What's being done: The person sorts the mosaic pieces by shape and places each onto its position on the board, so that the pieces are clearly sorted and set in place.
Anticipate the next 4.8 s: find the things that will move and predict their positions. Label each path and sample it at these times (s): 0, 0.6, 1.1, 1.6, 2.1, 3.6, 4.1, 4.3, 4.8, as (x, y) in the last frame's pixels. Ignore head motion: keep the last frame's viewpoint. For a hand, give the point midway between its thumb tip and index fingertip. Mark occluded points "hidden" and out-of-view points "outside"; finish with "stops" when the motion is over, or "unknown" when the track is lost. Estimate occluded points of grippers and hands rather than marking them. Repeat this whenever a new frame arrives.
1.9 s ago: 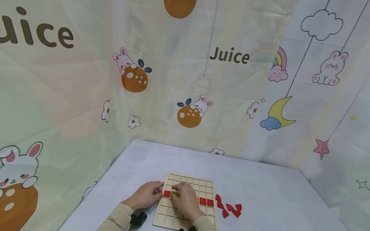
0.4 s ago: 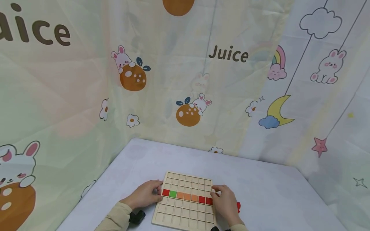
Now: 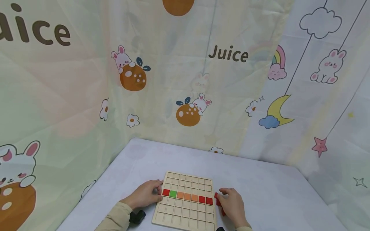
right hand: (221, 195) (219, 197) (219, 197) (221, 197) (220, 197) (216, 195) (216, 198) (215, 198) (212, 195)

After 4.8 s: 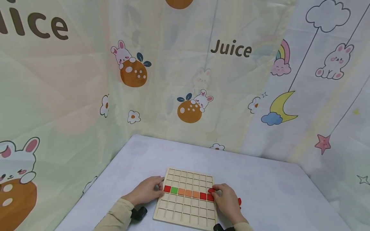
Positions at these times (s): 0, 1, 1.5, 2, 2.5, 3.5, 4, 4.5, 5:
red quarter-circle tile: (239, 201) (239, 201) hidden hidden hidden (237, 198) (235, 197) (231, 195) (230, 196)
right hand: (213, 192) (212, 190) (219, 190) (229, 192) (236, 196) (239, 201) (237, 200) stops

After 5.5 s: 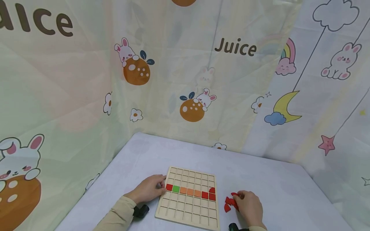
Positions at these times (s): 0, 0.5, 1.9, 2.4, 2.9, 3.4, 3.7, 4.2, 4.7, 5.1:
red quarter-circle tile: (234, 194) (233, 194) (216, 188) (209, 188) (206, 187) stops
right hand: (239, 198) (238, 197) (219, 189) (211, 189) (207, 188) (207, 189) (207, 189) (210, 188) (224, 190) (231, 193)

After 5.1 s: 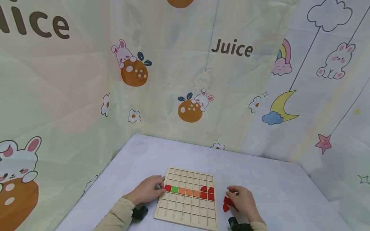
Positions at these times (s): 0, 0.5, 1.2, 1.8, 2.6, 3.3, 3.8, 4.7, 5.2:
red quarter-circle tile: (233, 202) (233, 202) (231, 201) (231, 197) (228, 193) (219, 190) (213, 187) (205, 188) (199, 187)
right hand: (230, 193) (234, 198) (234, 205) (234, 201) (231, 196) (222, 192) (215, 190) (205, 190) (201, 188)

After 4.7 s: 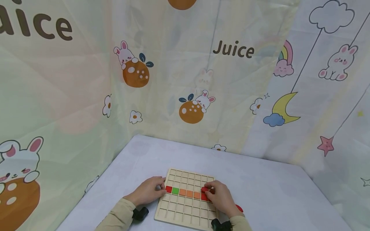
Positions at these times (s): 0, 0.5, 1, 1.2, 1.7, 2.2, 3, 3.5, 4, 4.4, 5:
red quarter-circle tile: (205, 189) (200, 188) stops
right hand: (206, 191) (202, 189) (201, 190) (200, 190) (200, 190) (205, 189) (218, 193) (228, 193) (238, 197) (242, 207) (240, 213)

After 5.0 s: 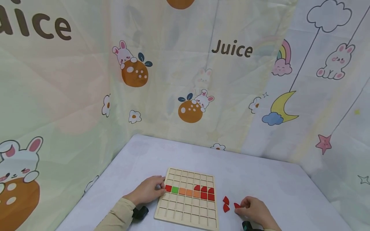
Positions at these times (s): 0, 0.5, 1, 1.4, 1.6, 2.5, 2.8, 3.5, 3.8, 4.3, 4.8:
red quarter-circle tile: (237, 205) (234, 204) (232, 199) (230, 198) (230, 198) (223, 190) (218, 185) (208, 182) (201, 182) (196, 182) (192, 184)
right hand: (240, 211) (237, 208) (237, 204) (232, 202) (232, 202) (227, 194) (221, 188) (211, 184) (203, 184) (198, 184) (194, 185)

